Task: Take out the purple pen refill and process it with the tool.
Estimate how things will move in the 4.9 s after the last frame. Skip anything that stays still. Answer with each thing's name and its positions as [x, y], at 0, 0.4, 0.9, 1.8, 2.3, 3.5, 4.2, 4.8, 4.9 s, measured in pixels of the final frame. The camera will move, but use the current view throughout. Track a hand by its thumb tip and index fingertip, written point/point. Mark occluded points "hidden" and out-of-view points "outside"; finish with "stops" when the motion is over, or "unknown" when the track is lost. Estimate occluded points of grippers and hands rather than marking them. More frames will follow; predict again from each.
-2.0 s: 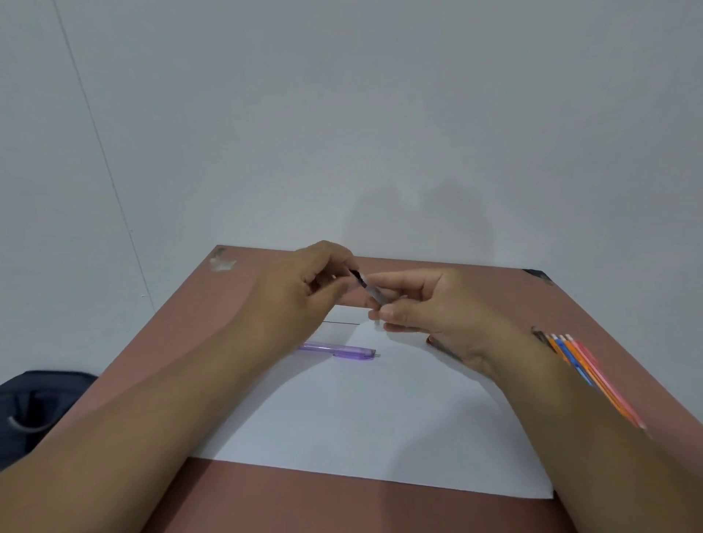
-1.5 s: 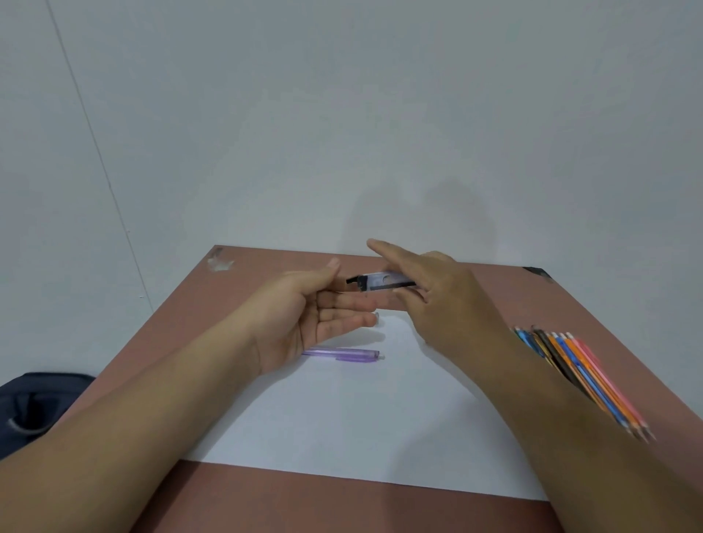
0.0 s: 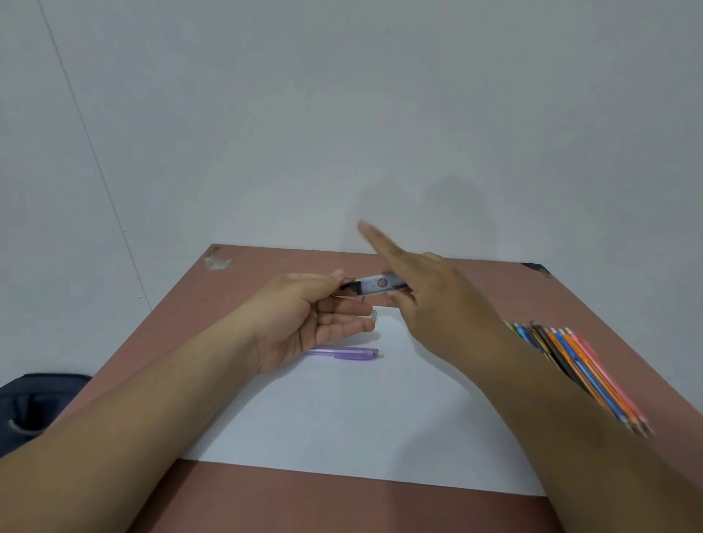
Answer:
lead refill case with black cap: [380, 284] [379, 283] [384, 281] [389, 279] [389, 279] [394, 277] stops
left hand: [340, 277]/[362, 298] [336, 269]/[360, 292] [351, 293]/[355, 300] [337, 282]/[340, 288] [332, 278]/[336, 282] [321, 269]/[327, 273] [315, 259]/[323, 263] [317, 259]/[322, 272] [316, 258]/[321, 270]
right hand: [395, 289]/[351, 243] [395, 288]/[358, 237] [395, 286]/[365, 232] [402, 289]/[377, 239] [398, 289]/[379, 246] [391, 290]/[382, 252] [391, 285]/[384, 254] [389, 288]/[382, 259] [388, 288]/[381, 259]

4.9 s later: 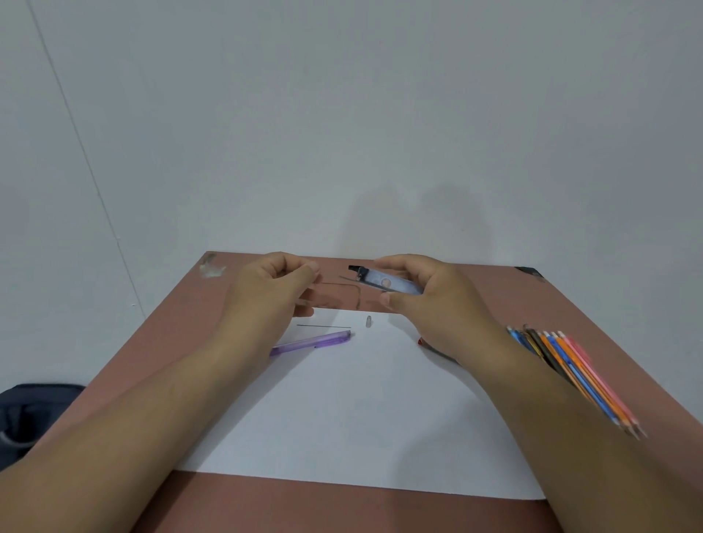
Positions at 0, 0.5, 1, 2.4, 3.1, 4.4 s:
lead refill case with black cap: [388, 281] [387, 281] [389, 280] [375, 283] [386, 278] [415, 281]
left hand: [310, 265]/[315, 277] [309, 265]/[312, 274] [288, 251]/[297, 262] [316, 254]/[323, 268] [312, 256]/[319, 270] [298, 254]/[307, 266]
right hand: [382, 294]/[374, 265] [384, 293]/[375, 263] [384, 292]/[377, 263] [370, 295]/[364, 279] [373, 284]/[376, 270] [420, 292]/[399, 266]

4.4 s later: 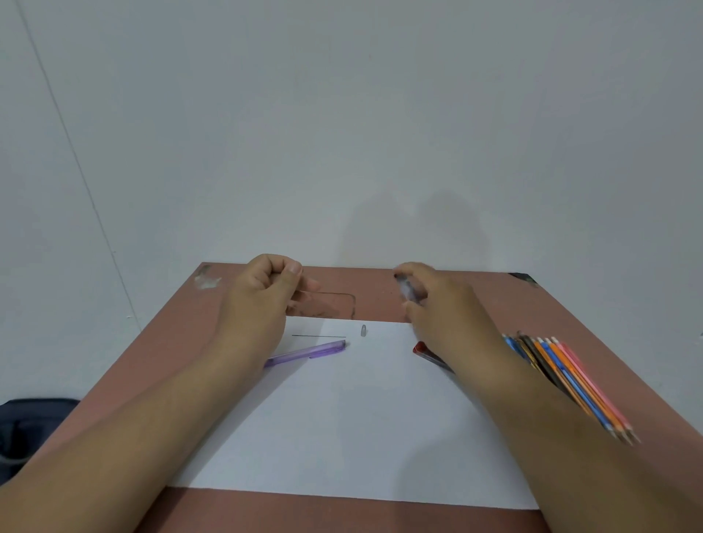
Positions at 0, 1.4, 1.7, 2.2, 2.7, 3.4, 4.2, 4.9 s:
lead refill case with black cap: [408, 290] [394, 318] stops
purple mechanical pencil: [304, 354] [333, 331] [332, 299] [334, 293] [336, 294] [340, 296] [329, 312] [318, 295]
small clear pencil cap: [364, 331] [364, 331] [364, 331] [364, 331] [364, 331] [364, 331] [364, 331] [362, 304]
thin pencil lead: hidden [395, 267] [390, 261] [384, 264] [368, 274] hidden hidden hidden
left hand: [292, 265]/[301, 277] [344, 326]/[329, 333] [341, 298]/[343, 298] [337, 292]/[340, 285] [342, 295]/[345, 285] [346, 298]/[345, 295] [339, 292]/[343, 283] [334, 293]/[343, 286]
right hand: [414, 300]/[392, 275] [381, 271]/[382, 276] [379, 271]/[377, 272] [369, 275]/[371, 270] [366, 279]/[365, 274] [369, 279]/[368, 277] [361, 286]/[361, 257] [371, 296]/[362, 282]

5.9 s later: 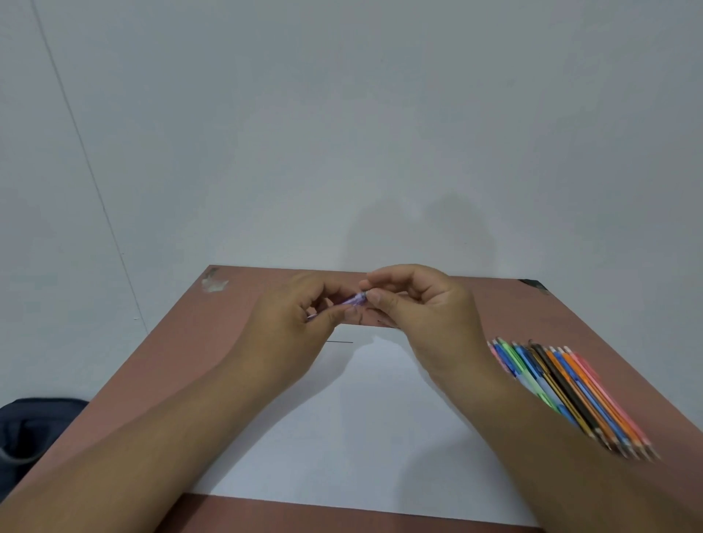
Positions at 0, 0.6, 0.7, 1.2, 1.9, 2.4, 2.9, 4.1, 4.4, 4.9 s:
purple mechanical pencil: [337, 308] [395, 293] [407, 308] [442, 301] [446, 304] [446, 301] [448, 300] [438, 304] [417, 280] [469, 303]
small clear pencil cap: [367, 295] [428, 261] [438, 256] [486, 259] [492, 266] [494, 262] [495, 262] [486, 269] [452, 235] [457, 242]
left hand: [351, 306]/[361, 301] [358, 320]/[373, 316] [367, 330]/[382, 333] [361, 288]/[408, 349] [358, 291]/[407, 350] [353, 293]/[406, 350] [355, 289]/[404, 350] [385, 339]/[388, 350] [377, 328]/[374, 346] [448, 375]/[454, 358]
right hand: [376, 298]/[373, 284] [421, 253]/[407, 266] [439, 244]/[420, 259] [481, 252]/[474, 274] [488, 260]/[483, 282] [491, 255]/[484, 282] [492, 254]/[484, 279] [482, 260]/[475, 282] [420, 256]/[399, 257] [460, 286]/[461, 269]

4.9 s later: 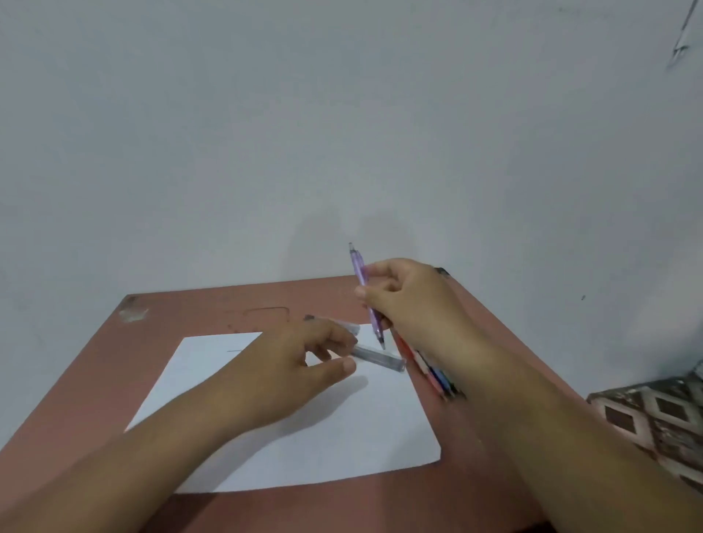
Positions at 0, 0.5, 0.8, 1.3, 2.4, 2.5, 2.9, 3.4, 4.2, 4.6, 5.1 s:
lead refill case with black cap: [335, 324] [335, 324] [335, 324] [311, 318] [342, 344] [341, 345] [334, 347] [333, 348] [331, 346] [322, 334] [322, 334]
purple mechanical pencil: [368, 297] [492, 342] [487, 344] hidden hidden hidden hidden hidden hidden hidden hidden
small clear pencil cap: [351, 246] [478, 320] hidden hidden hidden hidden hidden hidden hidden hidden hidden
lead refill case with red cap: [377, 358] [397, 360] [401, 361] [390, 359] [385, 364] [385, 364] [387, 365] [391, 367] [406, 369] [371, 373] [371, 373]
bunch of colorful pens: [432, 374] [432, 374] [432, 374] [458, 358] [432, 346] [430, 345] [427, 341] [420, 336] [427, 336] [360, 340] [290, 364]
left hand: [353, 359]/[358, 344] [430, 382]/[415, 345] [428, 388]/[408, 354] [415, 362]/[387, 334] [370, 363]/[356, 345] [368, 365]/[355, 347] [360, 363]/[352, 346] [362, 364]/[351, 344] [355, 366]/[347, 344] [308, 376]/[306, 338] [247, 387]/[238, 349]
right hand: [358, 284]/[359, 269] [491, 334]/[487, 335] [485, 337]/[482, 349] [426, 344]/[455, 309] [420, 345]/[422, 325] [418, 344]/[421, 324] [421, 343]/[419, 330] [422, 348]/[406, 315] [426, 338]/[402, 305] [355, 351]/[340, 324] [280, 367]/[286, 339]

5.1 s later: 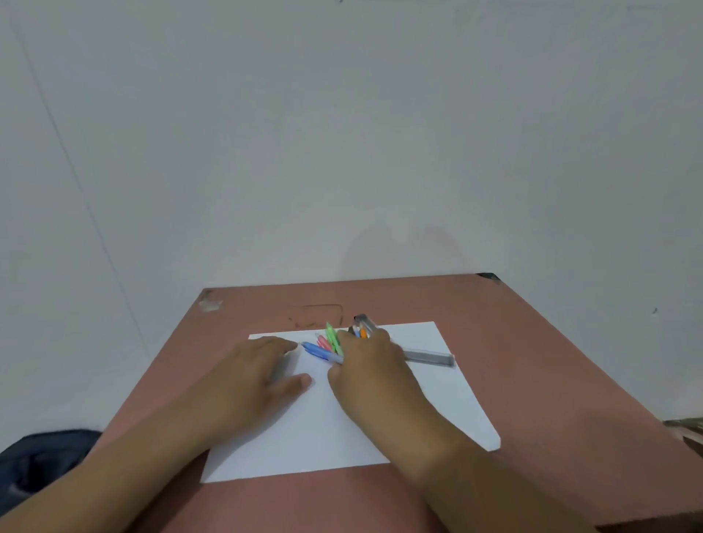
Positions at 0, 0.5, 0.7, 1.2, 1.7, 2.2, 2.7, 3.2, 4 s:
lead refill case with black cap: [368, 327] [368, 327] [368, 327] [367, 328] [368, 327] [392, 326] [397, 339] stops
purple mechanical pencil: hidden hidden [397, 387] [387, 380] [377, 374] [384, 379] stops
lead refill case with red cap: [425, 357] [425, 357] hidden hidden hidden [389, 368] stops
bunch of colorful pens: [345, 355] [355, 381] [361, 378] [356, 379] stops
white sheet of paper: [348, 396] [348, 396] [348, 396] [348, 396] [348, 396] [348, 396] [349, 391] [348, 355] [343, 315]
left hand: [308, 372]/[299, 339] [320, 360]/[316, 343] [334, 370]/[320, 345] [337, 361]/[325, 328] [350, 386]/[330, 331] [360, 407]/[346, 340] [308, 414]/[291, 357] [297, 368]/[293, 332] [302, 325]/[293, 300]
right hand: [336, 357]/[340, 332] [339, 333]/[344, 308] [383, 336]/[378, 313] [347, 351]/[359, 335] [352, 372]/[356, 338] [384, 346]/[386, 316] [425, 400]/[412, 357] [424, 360]/[414, 336] [406, 317]/[399, 299]

